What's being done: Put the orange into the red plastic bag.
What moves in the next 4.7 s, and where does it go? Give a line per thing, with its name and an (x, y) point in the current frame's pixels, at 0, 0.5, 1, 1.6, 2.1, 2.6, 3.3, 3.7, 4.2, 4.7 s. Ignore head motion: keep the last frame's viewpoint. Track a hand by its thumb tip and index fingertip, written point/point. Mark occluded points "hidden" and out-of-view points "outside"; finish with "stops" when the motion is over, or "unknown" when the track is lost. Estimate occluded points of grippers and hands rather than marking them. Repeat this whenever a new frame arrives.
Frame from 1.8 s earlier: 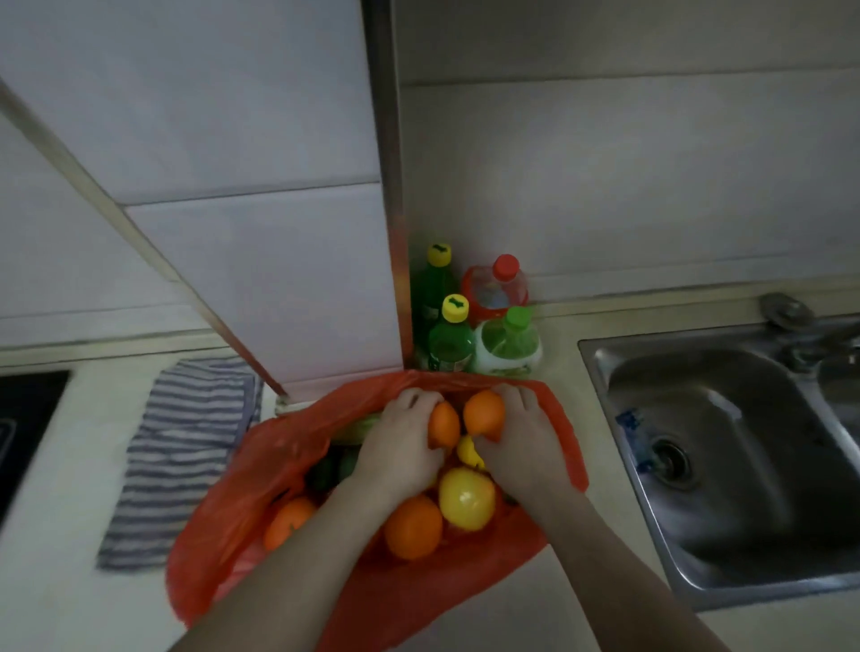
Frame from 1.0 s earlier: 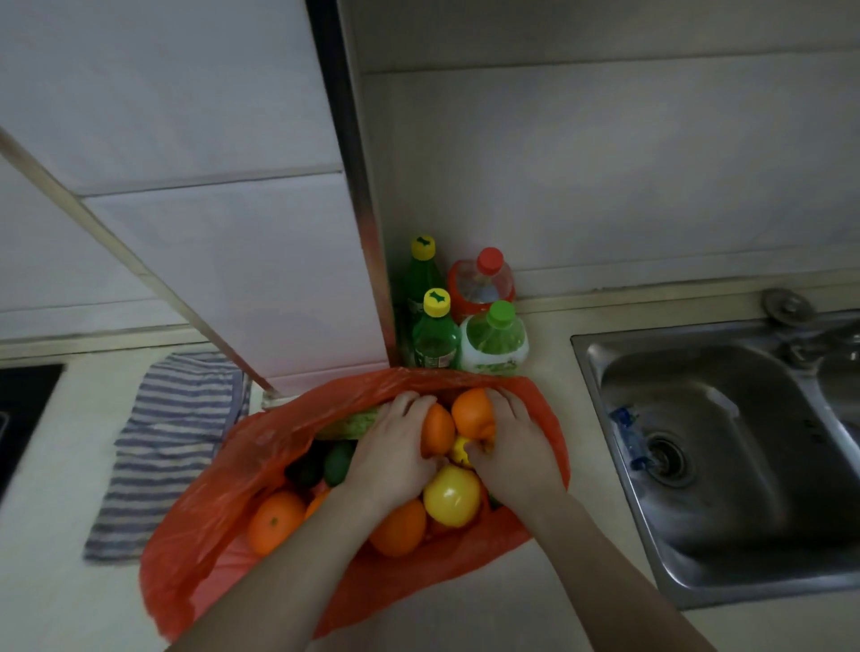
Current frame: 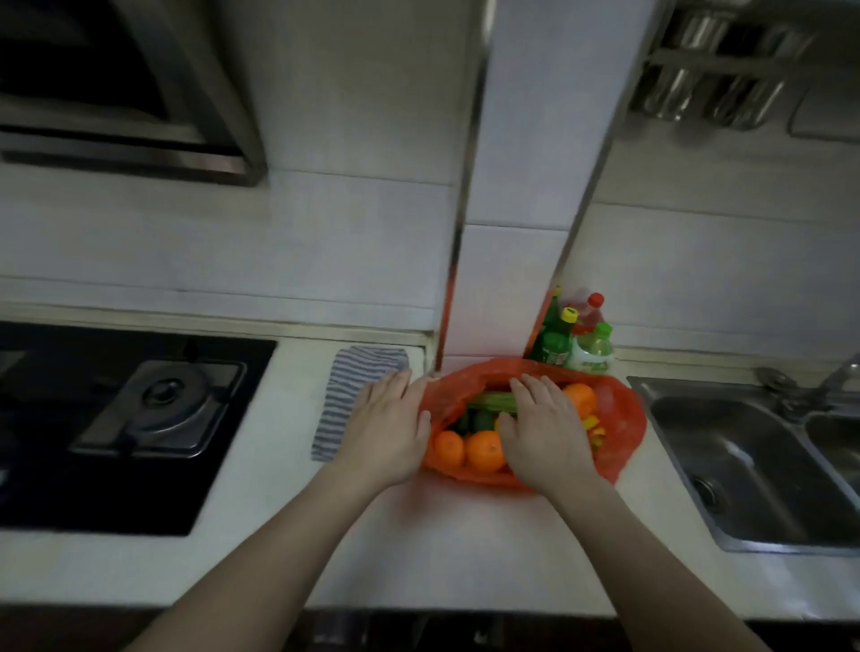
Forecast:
left hand: (428, 409)/(424, 373) (107, 432)/(104, 391) outside outside outside outside outside outside outside outside
right hand: (505, 416)/(516, 386) (218, 402)/(244, 370) outside outside outside outside outside outside outside outside

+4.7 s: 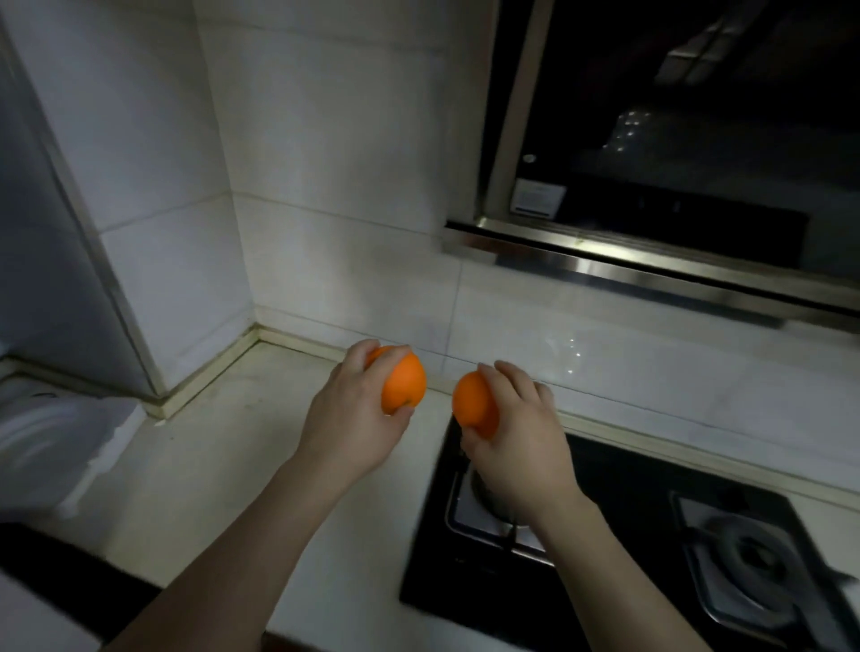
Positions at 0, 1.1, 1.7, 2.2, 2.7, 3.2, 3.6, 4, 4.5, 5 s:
orange: (395, 379) outside outside outside outside outside outside outside outside outside
orange: (480, 403) outside outside outside outside outside outside outside outside outside
left hand: (414, 405)/(406, 344) outside outside outside outside outside outside outside outside outside
right hand: (468, 431)/(482, 361) outside outside outside outside outside outside outside outside outside

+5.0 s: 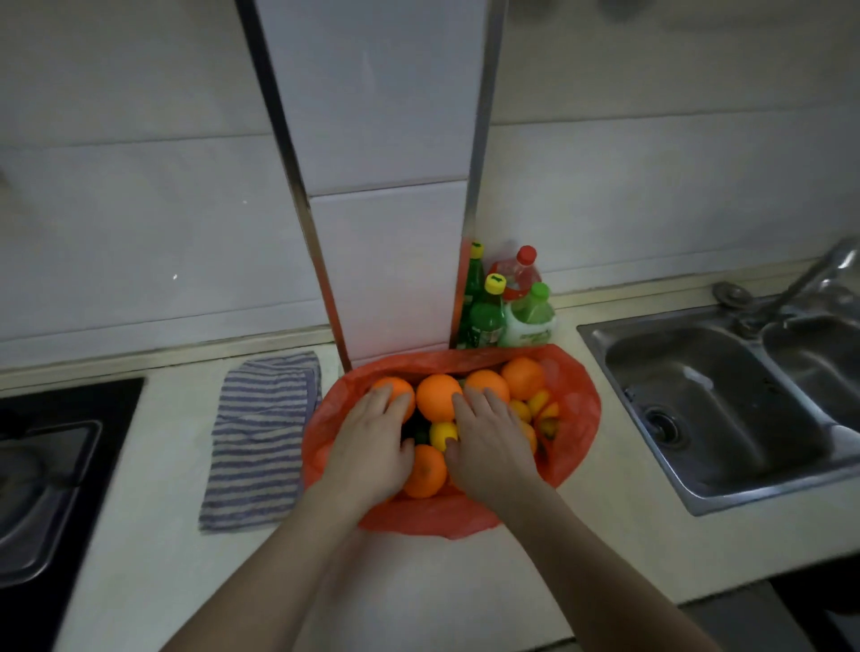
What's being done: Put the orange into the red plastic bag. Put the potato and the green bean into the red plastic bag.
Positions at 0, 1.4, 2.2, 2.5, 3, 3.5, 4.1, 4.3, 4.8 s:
left hand: (408, 442)/(405, 391) outside outside outside outside outside outside outside outside
right hand: (448, 437)/(456, 392) outside outside outside outside outside outside outside outside

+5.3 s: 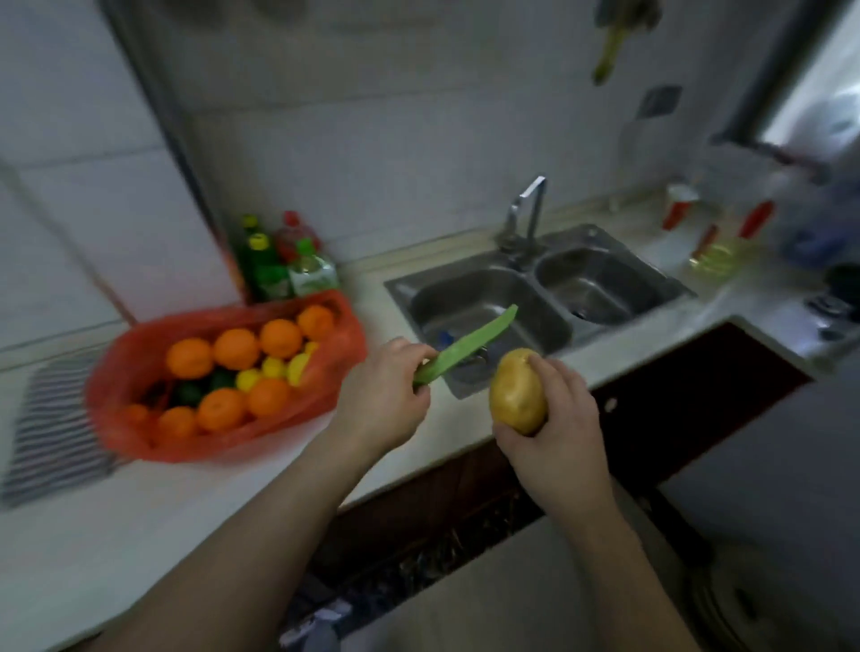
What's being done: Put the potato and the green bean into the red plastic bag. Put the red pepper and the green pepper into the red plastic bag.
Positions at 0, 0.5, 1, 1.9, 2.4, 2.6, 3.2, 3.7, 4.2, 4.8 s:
long green bean: (465, 345) (243, 337) (233, 369) (225, 380) (213, 370) (200, 384) stops
potato: (519, 391) (284, 335) (269, 352) (258, 369) (255, 364) stops
left hand: (425, 382)/(439, 353) (203, 356)/(221, 341) (189, 379)/(215, 365) (196, 386)/(217, 369) (199, 368)/(197, 345) (189, 364)/(184, 330) (214, 328)/(223, 295) (437, 430)/(455, 378) outside/(767, 585) outside
right hand: (497, 427)/(528, 355) (268, 356)/(270, 298) (263, 367)/(254, 324) (275, 361)/(227, 351) (265, 365)/(228, 338) (258, 365)/(235, 327) (267, 334)/(289, 300) (508, 490)/(560, 442) outside outside

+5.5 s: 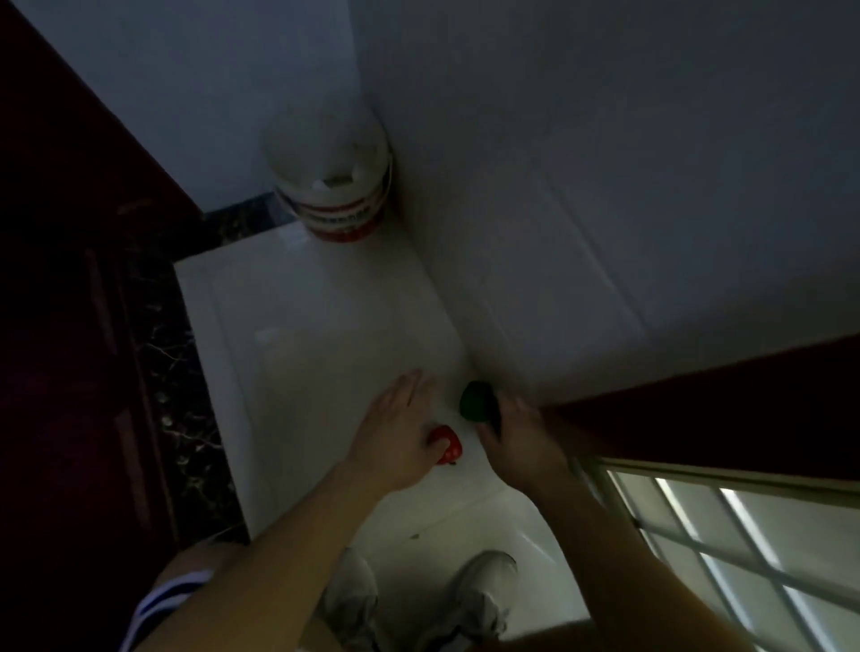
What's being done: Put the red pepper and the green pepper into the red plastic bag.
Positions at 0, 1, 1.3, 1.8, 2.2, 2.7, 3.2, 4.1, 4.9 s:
red pepper: (445, 445) (446, 442) (434, 432) (412, 424) (282, 372) hidden hidden hidden hidden
green pepper: (478, 402) (467, 404) (462, 402) (444, 386) (346, 278) hidden hidden hidden hidden
left hand: (447, 432)/(429, 370) (447, 458)/(442, 417) (434, 442)/(428, 405) (412, 445)/(404, 392) (292, 431)/(278, 314) unknown
right hand: (480, 418)/(498, 388) (463, 419)/(476, 388) (455, 417)/(470, 386) (436, 411)/(452, 362) (325, 346)/(356, 198) unknown

